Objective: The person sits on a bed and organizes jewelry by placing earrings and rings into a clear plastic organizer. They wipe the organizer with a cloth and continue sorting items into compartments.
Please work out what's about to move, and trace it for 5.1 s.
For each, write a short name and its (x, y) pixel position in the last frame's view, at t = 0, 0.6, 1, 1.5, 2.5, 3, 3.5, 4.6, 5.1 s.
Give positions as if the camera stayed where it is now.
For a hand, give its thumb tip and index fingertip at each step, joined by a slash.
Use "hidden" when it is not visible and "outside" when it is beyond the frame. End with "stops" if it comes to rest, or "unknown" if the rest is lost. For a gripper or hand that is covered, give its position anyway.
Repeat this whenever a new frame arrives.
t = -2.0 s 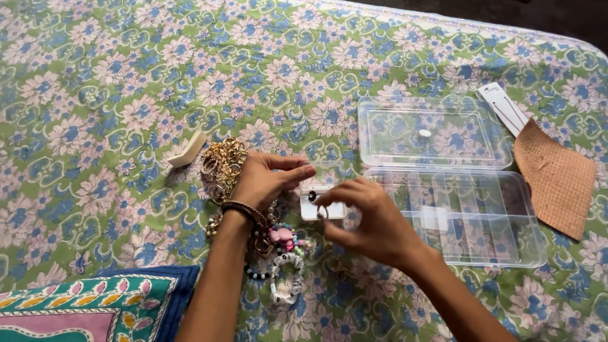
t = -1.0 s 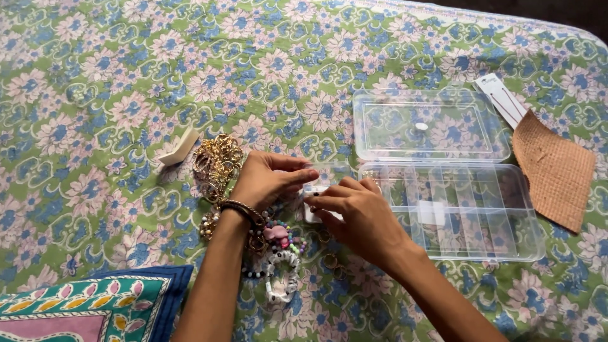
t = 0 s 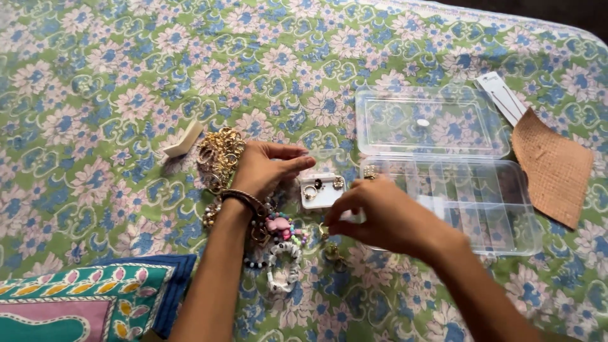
small gold ring: (324, 229) (325, 192) (330, 192) (320, 191) stops
small gold ring: (332, 252) (332, 252) (332, 252) (332, 252) (324, 253) (336, 191) stops
small gold ring: (340, 265) (340, 265) (340, 265) (340, 265) (340, 265) (340, 265) (340, 265) (336, 265) (336, 232)
right hand: (331, 231)/(324, 223) (331, 204)/(324, 200) (337, 198)/(333, 193) (328, 200)/(325, 195) (329, 259)/(319, 254) (341, 197)/(337, 194) (338, 201)/(335, 199) (344, 261)/(351, 265) (333, 238)/(328, 231)

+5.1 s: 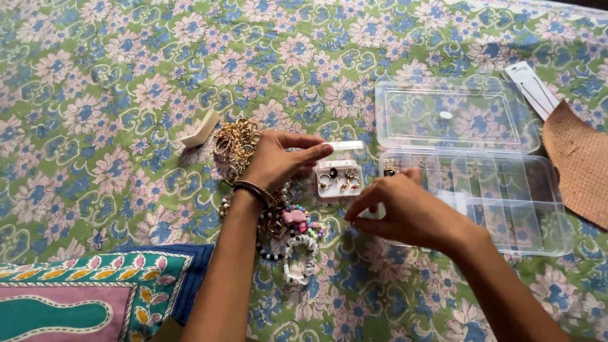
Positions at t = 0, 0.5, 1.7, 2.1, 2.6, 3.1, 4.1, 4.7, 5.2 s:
small clear plastic ring box: (339, 179) (340, 179) (337, 178) (337, 177) (335, 171) stops
small gold ring: (352, 224) (344, 199) (330, 191) (331, 186) hidden hidden hidden hidden hidden
left hand: (327, 147)/(322, 145) (328, 152)/(325, 150) (327, 160)/(324, 152) (326, 168)/(322, 153) (322, 182)/(325, 164) (321, 189)/(326, 170) (329, 187)/(329, 175) (329, 189)/(330, 174) (332, 184)/(334, 157)
right hand: (349, 229)/(344, 223) (350, 197)/(343, 196) (336, 198)/(330, 185) (356, 174)/(356, 158) (351, 190)/(343, 164) (348, 194)/(341, 169) (348, 191)/(343, 170) (347, 190)/(343, 171) (343, 189)/(339, 161)

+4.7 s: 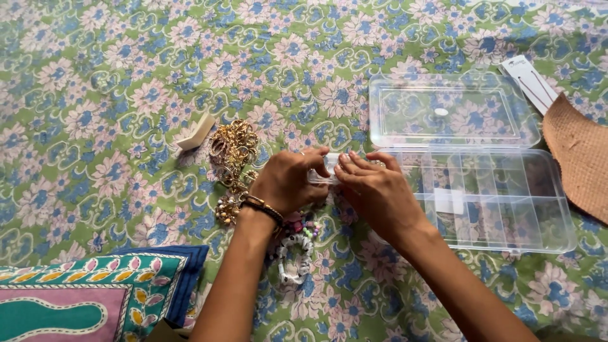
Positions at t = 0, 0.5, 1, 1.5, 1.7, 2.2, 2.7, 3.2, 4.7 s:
small clear plastic ring box: (328, 168) (325, 167) (340, 166) (341, 158) (342, 157) (337, 163) (333, 160) (341, 158) (341, 158)
left hand: (324, 188)/(324, 173) (325, 183)/(327, 156) (336, 177)/(340, 149) (335, 171)/(339, 146) (329, 167)/(338, 146) (328, 179)/(338, 152) (301, 182)/(314, 173) (263, 187)/(267, 182) (203, 159)/(205, 153)
right hand: (341, 188)/(336, 169) (337, 187)/(332, 160) (344, 187)/(344, 156) (345, 182)/(343, 158) (348, 177)/(342, 159) (345, 181)/(346, 169) (346, 180)/(344, 171) (300, 195)/(299, 185) (243, 195)/(251, 187)

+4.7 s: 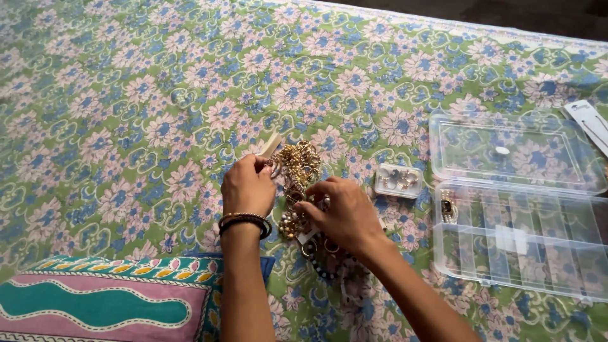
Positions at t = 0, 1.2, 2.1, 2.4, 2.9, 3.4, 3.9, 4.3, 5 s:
silver hoop earring: hidden (331, 182) (363, 177) (401, 213) (404, 235) (406, 263) (404, 264) (406, 272) (409, 273)
gold hoop earrings: hidden (338, 184) (379, 204) (418, 243) (418, 248) (434, 250) (441, 262) (445, 256) (442, 248)
left hand: (265, 170)/(265, 165) (282, 174)/(275, 173) (360, 191)/(363, 186) (394, 223)/(389, 206) (400, 252)/(403, 214) (396, 246)/(406, 247) (389, 241)/(405, 240) (388, 266)/(405, 255) (384, 252)/(396, 244)
right hand: (301, 206)/(307, 199) (321, 192)/(324, 178) (373, 186)/(360, 193) (414, 224)/(402, 235) (418, 237)/(409, 238) (450, 241)/(432, 241) (431, 275)/(409, 249) (428, 266)/(411, 247) (432, 261)/(419, 244)

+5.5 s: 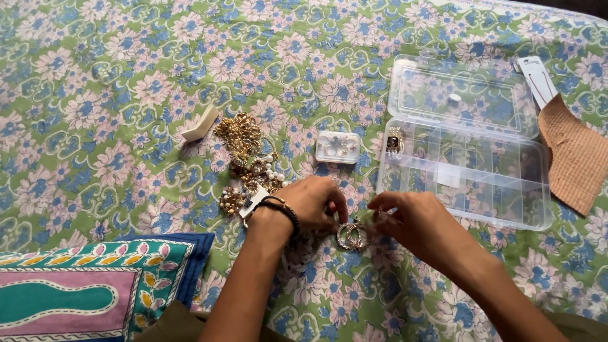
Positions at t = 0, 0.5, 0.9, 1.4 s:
silver hoop earring: (351, 237) (356, 237) (355, 228) (347, 214)
gold hoop earrings: (371, 218) (363, 233) (364, 223) (361, 234)
left hand: (333, 233)/(344, 220) (339, 239)/(349, 222) (344, 221)/(352, 215) (342, 202)/(353, 194)
right hand: (372, 225)/(366, 206) (365, 227)/(356, 216) (364, 223)/(363, 213) (356, 219)/(354, 203)

